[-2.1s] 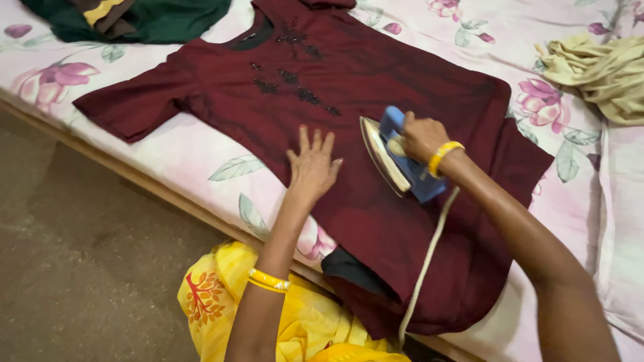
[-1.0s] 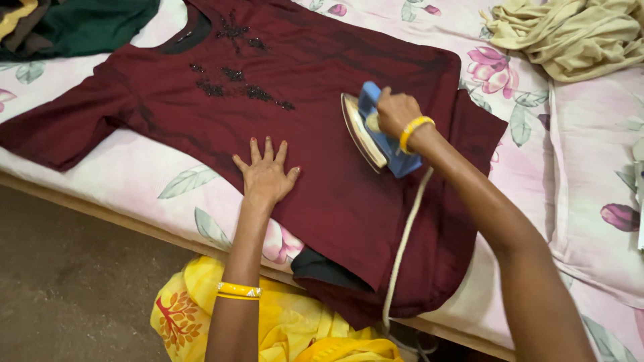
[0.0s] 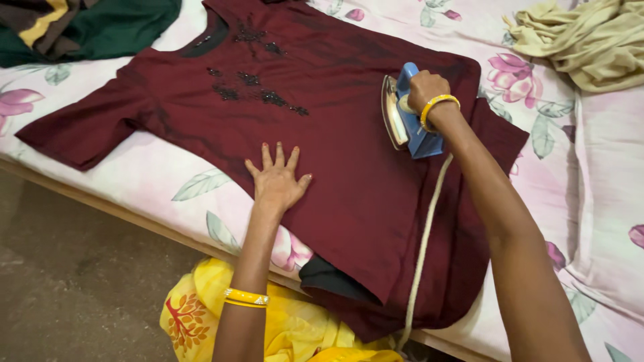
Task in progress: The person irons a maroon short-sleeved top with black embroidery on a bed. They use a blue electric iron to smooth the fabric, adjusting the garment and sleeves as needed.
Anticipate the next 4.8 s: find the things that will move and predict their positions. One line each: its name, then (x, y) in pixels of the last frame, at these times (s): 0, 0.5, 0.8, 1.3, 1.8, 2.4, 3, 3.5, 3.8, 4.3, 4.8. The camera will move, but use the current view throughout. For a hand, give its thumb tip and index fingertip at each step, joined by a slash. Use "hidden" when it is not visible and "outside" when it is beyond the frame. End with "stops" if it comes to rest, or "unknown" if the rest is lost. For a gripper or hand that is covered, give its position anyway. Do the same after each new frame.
blue electric iron: (411, 114) (428, 153) (421, 115) (429, 111) (441, 96) (443, 108) (455, 90) (429, 117) (417, 84) (411, 108) (405, 75)
left hand: (310, 176)/(295, 147) (316, 179)/(298, 147) (365, 161)/(354, 126) (368, 171)/(360, 137) (368, 172)/(364, 138) (367, 170)/(361, 136) (374, 176)/(370, 142) (368, 174)/(364, 139) (370, 176)/(367, 141) (367, 172)/(363, 137) (377, 178)/(373, 143)
right hand: (417, 92)/(423, 85) (438, 129)/(445, 123) (430, 95)/(438, 87) (434, 89)/(441, 82) (449, 77)/(457, 70) (451, 86)/(460, 79) (459, 75)/(465, 68) (437, 92)/(444, 90) (421, 66)/(424, 60) (413, 86)/(419, 80) (409, 56)/(415, 54)

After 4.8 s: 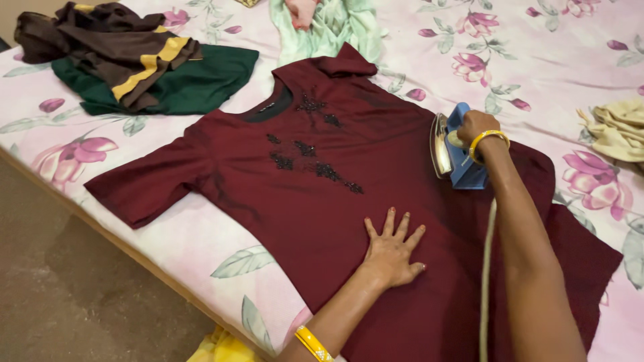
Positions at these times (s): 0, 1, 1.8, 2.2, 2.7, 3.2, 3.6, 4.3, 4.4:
blue electric iron: (458, 148) (436, 138) (418, 160) (407, 121) (401, 148) (395, 118) (400, 160) (377, 112) (380, 121)
left hand: (423, 267)/(421, 225) (426, 272)/(422, 228) (340, 199)/(329, 167) (342, 195)/(331, 162) (339, 197)/(325, 163) (340, 193)/(327, 159) (336, 192)/(322, 159) (337, 192)/(316, 156) (338, 191)/(316, 155)
right hand: (464, 129)/(470, 128) (443, 121)/(447, 118) (423, 136)/(430, 134) (410, 104)/(414, 100) (403, 128)/(413, 121) (397, 100)/(402, 98) (398, 143)/(411, 131) (380, 95)/(385, 91) (383, 106)/(388, 102)

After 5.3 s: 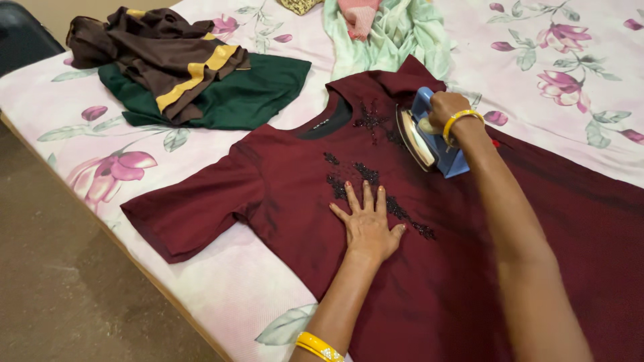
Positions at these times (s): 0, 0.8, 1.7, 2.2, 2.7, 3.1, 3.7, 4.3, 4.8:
blue electric iron: (431, 134) (434, 133) (443, 198) (436, 193) (403, 171) (373, 147) (432, 186) (444, 201) (439, 200)
left hand: (404, 228)/(380, 185) (400, 224)/(373, 182) (395, 223)/(366, 183) (384, 214)/(350, 177) (381, 214)/(348, 178) (382, 213)/(348, 178) (380, 210)/(346, 176) (376, 210)/(346, 176) (366, 206)/(341, 174)
right hand: (434, 117)/(440, 111) (437, 117)/(443, 110) (449, 180)/(449, 162) (441, 176)/(441, 158) (404, 153)/(405, 138) (370, 129)/(377, 121) (435, 160)/(440, 150) (450, 181)/(451, 166) (448, 179)/(451, 167)

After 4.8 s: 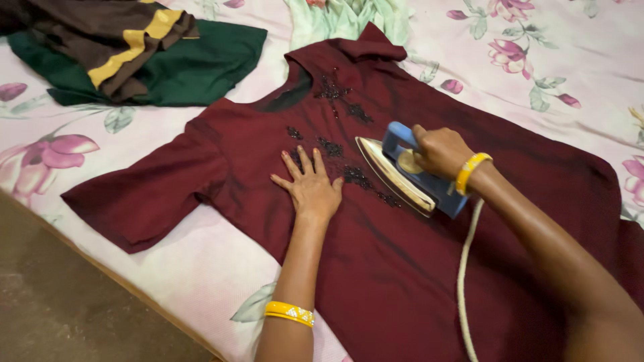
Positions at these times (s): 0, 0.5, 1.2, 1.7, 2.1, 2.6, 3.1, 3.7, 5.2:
blue electric iron: (411, 171) (415, 173) (431, 109) (459, 130) (446, 108) (500, 153) (482, 127) (547, 190) (501, 140)
left hand: (341, 180)/(314, 149) (342, 181)/(317, 148) (367, 195)/(358, 155) (358, 192)/(346, 154) (360, 191)/(348, 153) (358, 190)/(345, 153) (361, 191)/(345, 152) (380, 198)/(365, 159) (380, 206)/(371, 164)
right hand: (418, 151)/(421, 138) (420, 152)/(424, 141) (437, 87)/(441, 83) (466, 108)/(477, 102) (456, 88)/(462, 83) (511, 132)/(524, 127) (494, 108)/(500, 104) (568, 168)/(580, 163) (510, 123)/(517, 118)

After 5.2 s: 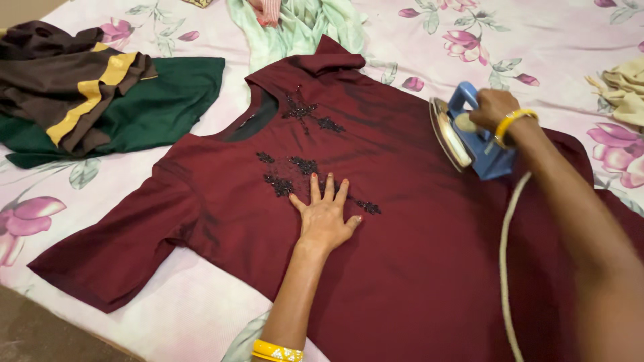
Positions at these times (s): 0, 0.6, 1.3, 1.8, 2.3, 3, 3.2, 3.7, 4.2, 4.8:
blue electric iron: (470, 134) (455, 140) (439, 189) (388, 119) (409, 172) (409, 167) (433, 195) outside outside outside
left hand: (358, 220)/(342, 179) (358, 219)/(342, 178) (359, 218)/(343, 177) (354, 217)/(338, 177) (340, 208)/(321, 174) (345, 231)/(325, 198) (338, 238)/(317, 204) (340, 265)/(315, 231) outside outside
right hand: (476, 116)/(481, 110) (462, 122)/(470, 114) (440, 170)/(448, 153) (389, 99)/(394, 94) (407, 155)/(415, 144) (409, 151)/(413, 144) (429, 180)/(439, 165) outside outside outside

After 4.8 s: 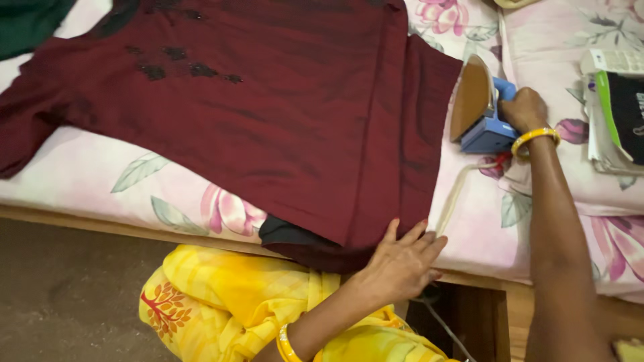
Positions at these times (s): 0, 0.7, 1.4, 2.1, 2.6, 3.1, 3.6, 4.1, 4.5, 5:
blue electric iron: (485, 111) (481, 127) (481, 127) (481, 127) (481, 127) (481, 127) (481, 127) (481, 127) (481, 127) hidden
maroon embroidered top: (257, 106) (257, 106) (279, 110) (266, 90) (268, 83) (247, 72) (310, 68) (304, 96) (296, 97) (271, 87)
left hand: (438, 274)/(441, 234) (206, 183)/(171, 175) (184, 141)/(155, 144) (181, 136)/(172, 126) (192, 144)/(187, 134) (199, 146)/(203, 133) (289, 161)/(294, 151) (177, 151)/(153, 125) (146, 141)/(110, 124) (112, 160)/(112, 161)
right hand: (502, 101)/(513, 112) (294, 213)/(290, 186) (275, 213)/(279, 208) (285, 43)/(289, 42) outside outside outside (258, 50)/(257, 45) (203, 90)/(205, 89) (192, 69)/(192, 69)

